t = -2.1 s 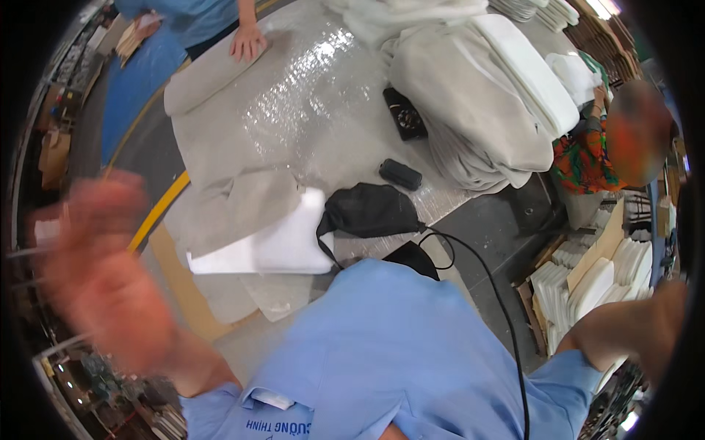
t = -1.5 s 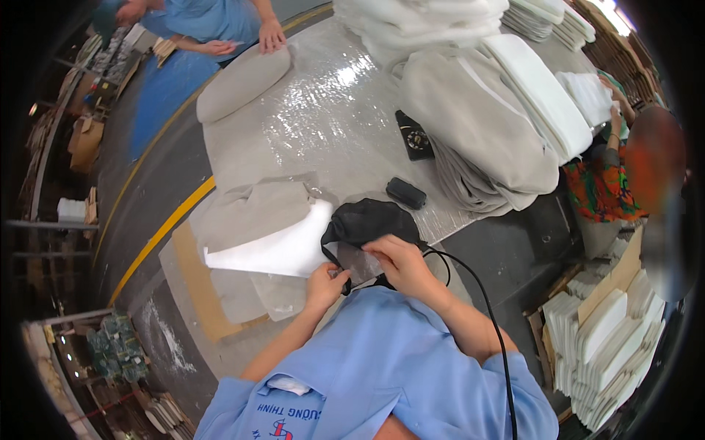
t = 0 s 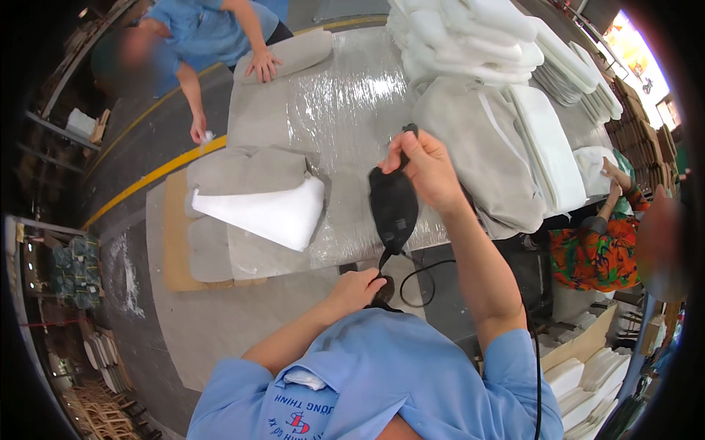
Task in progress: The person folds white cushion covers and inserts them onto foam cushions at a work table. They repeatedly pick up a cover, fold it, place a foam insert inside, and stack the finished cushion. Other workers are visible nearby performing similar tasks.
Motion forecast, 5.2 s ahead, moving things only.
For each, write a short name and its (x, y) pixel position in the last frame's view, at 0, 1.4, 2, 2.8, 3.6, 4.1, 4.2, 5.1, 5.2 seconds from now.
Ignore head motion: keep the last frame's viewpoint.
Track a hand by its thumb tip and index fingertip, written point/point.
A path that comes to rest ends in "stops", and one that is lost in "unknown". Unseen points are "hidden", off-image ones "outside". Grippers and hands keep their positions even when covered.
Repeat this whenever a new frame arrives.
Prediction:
black waist pouch: (393, 207) (491, 321) (465, 323) hidden hidden hidden hidden hidden hidden
left hand: (385, 281)/(373, 284) (465, 346)/(466, 340) (418, 284)/(419, 275) (293, 314)/(294, 319) (294, 354)/(298, 360) (293, 389)/(299, 395) (287, 396)/(294, 402) (295, 326)/(305, 325) (294, 329)/(305, 326)
right hand: (403, 133)/(390, 148) (489, 324)/(476, 318) (462, 337)/(460, 338) (453, 326)/(454, 333) (453, 309)/(451, 320) (496, 345)/(482, 356) (506, 348)/(492, 361) (418, 301)/(421, 288) (426, 294)/(432, 277)

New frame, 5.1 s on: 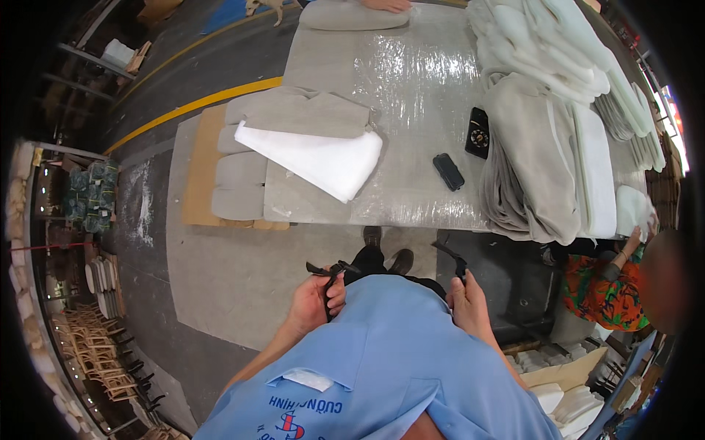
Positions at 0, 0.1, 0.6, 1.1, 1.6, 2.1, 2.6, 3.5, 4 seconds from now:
left hand: (328, 277)/(339, 277) (328, 279)/(340, 278) (375, 259)/(366, 275) (393, 263)/(385, 279) (402, 267)/(404, 278) (400, 267)/(404, 275) (401, 274)/(403, 285) (370, 277)/(370, 259) (219, 277)/(258, 246)
right hand: (454, 278)/(456, 267) (463, 273)/(469, 259) (437, 276)/(435, 260) (419, 284)/(416, 261) (426, 285)/(419, 257) (429, 286)/(422, 255) (419, 294)/(413, 263) (428, 231)/(423, 208) (438, 177)/(442, 149)

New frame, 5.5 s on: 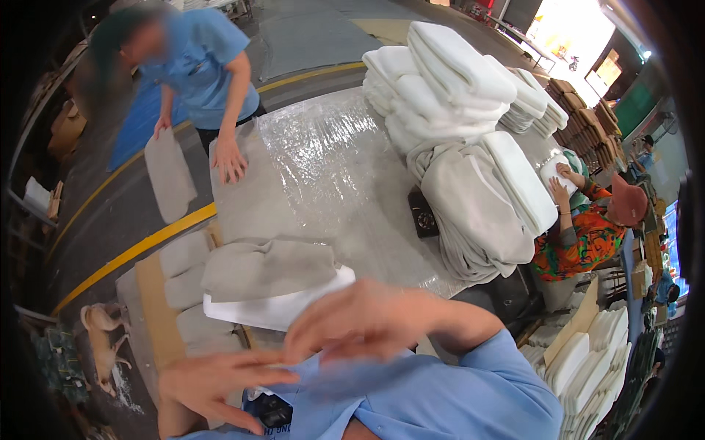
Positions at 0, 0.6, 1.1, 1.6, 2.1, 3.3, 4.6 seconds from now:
white foam cushion insert: (270, 310) (270, 310) (270, 310) (270, 310) (270, 310) (303, 308) (398, 297)
grey fabric cushion cover: (268, 271) (268, 271) (268, 271) (268, 271) (268, 271) (268, 271) (298, 306)
left hand: (266, 425)/(297, 385) (315, 296)/(328, 279) (408, 242)/(400, 236) (423, 225)/(409, 224) (429, 223)/(415, 211) (224, 308)/(218, 303) (253, 342)/(241, 329)
right hand: (328, 363)/(300, 356) (392, 313)/(391, 306) (429, 247)/(429, 245) (444, 259)/(448, 250) (456, 249)/(460, 240) (359, 293)/(359, 278) (385, 312)/(386, 292)

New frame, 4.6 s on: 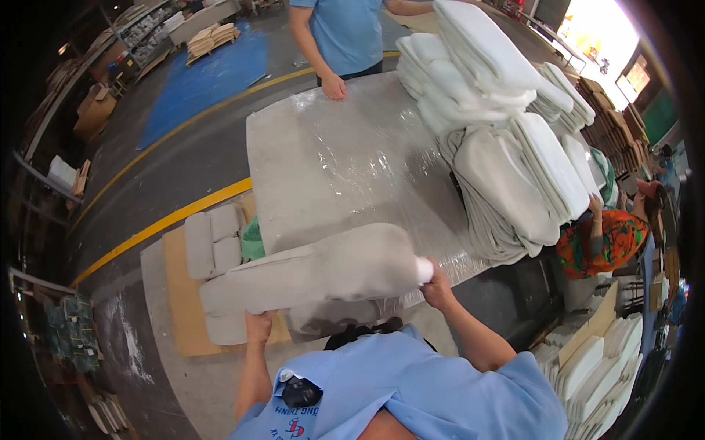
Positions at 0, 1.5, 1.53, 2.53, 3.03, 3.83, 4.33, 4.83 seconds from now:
white foam cushion insert: (422, 269) hidden hidden hidden hidden (381, 359) (398, 359) (399, 362)
grey fabric cushion cover: (325, 271) (302, 306) (301, 307) (297, 297) (293, 313) (316, 329) (313, 310) (313, 312)
left hand: (276, 305)/(266, 292) (255, 339)/(253, 328) (256, 340)/(254, 329) (251, 307)/(252, 298) (250, 248)/(264, 226) (285, 327)/(287, 316) (354, 334)/(363, 330) (352, 335)/(350, 332)
right hand: (408, 282)/(410, 262) (375, 286)/(373, 277) (378, 286)/(375, 277) (383, 296)/(383, 292) (350, 318)/(347, 310) (347, 335)/(327, 326) (364, 332)/(353, 329) (352, 340)/(359, 328)

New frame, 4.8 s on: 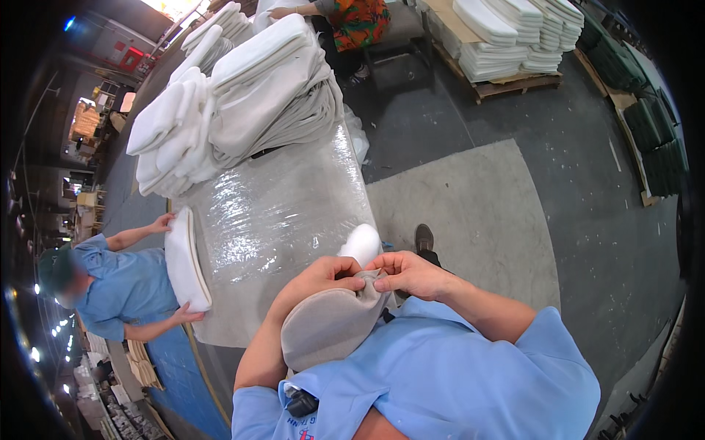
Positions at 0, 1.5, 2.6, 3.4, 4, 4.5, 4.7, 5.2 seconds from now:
white foam cushion insert: (361, 244) (365, 240) (365, 223) hidden hidden hidden hidden (382, 238)
grey fabric cushion cover: (329, 321) (331, 317) (342, 285) (354, 284) (378, 294) (392, 296) (396, 288) (383, 294)
left hand: (363, 284)/(364, 284) (373, 276)/(361, 280) (369, 232)/(364, 236) (379, 231)/(375, 245) (404, 232)/(397, 238) (402, 231)/(398, 235) (396, 228)/(391, 235) (352, 262)/(354, 271)
right hand: (373, 283)/(363, 272) (379, 277)/(375, 282) (372, 234)/(368, 241) (380, 236)/(380, 250) (398, 229)/(388, 238) (398, 230)/(387, 243) (393, 226)/(383, 242) (392, 217)/(379, 242)

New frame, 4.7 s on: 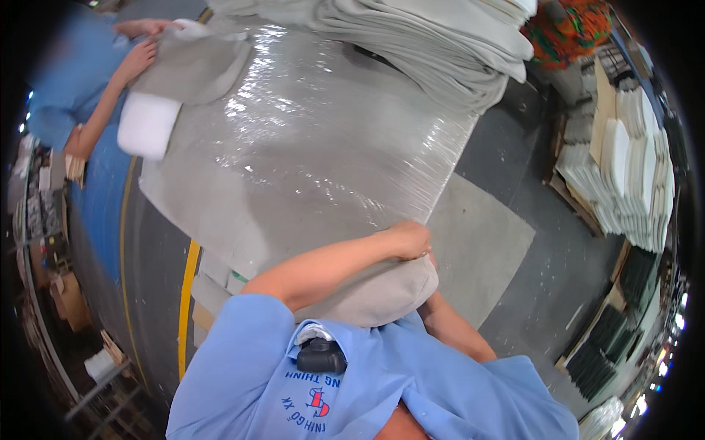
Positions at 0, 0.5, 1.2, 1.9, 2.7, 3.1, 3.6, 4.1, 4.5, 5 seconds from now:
white foam cushion insert: hidden (410, 247) (415, 243) (413, 223) (409, 183) (380, 245) (377, 252) (301, 292) (382, 248) (387, 241)
grey fabric cushion cover: (380, 294) (366, 290) (355, 287) (301, 291) (351, 265) (348, 293) (352, 304) (368, 317) (361, 301) (351, 289)
left hand: (428, 251)/(415, 247) (368, 246)/(359, 250) (312, 270)/(307, 270) (237, 275)/(244, 275) (334, 216)/(328, 225) (335, 265)/(327, 262) (373, 266)/(365, 268) (372, 280)/(365, 277) (376, 265)/(367, 262) (360, 255)/(358, 256)
right hand: (422, 240)/(401, 241) (431, 237)/(400, 241) (430, 236)/(417, 233) (350, 294)/(331, 265) (336, 335)/(339, 292) (378, 325)/(372, 310) (395, 263)/(395, 258) (393, 266)/(394, 263) (380, 248)/(383, 245) (401, 255)/(394, 251)

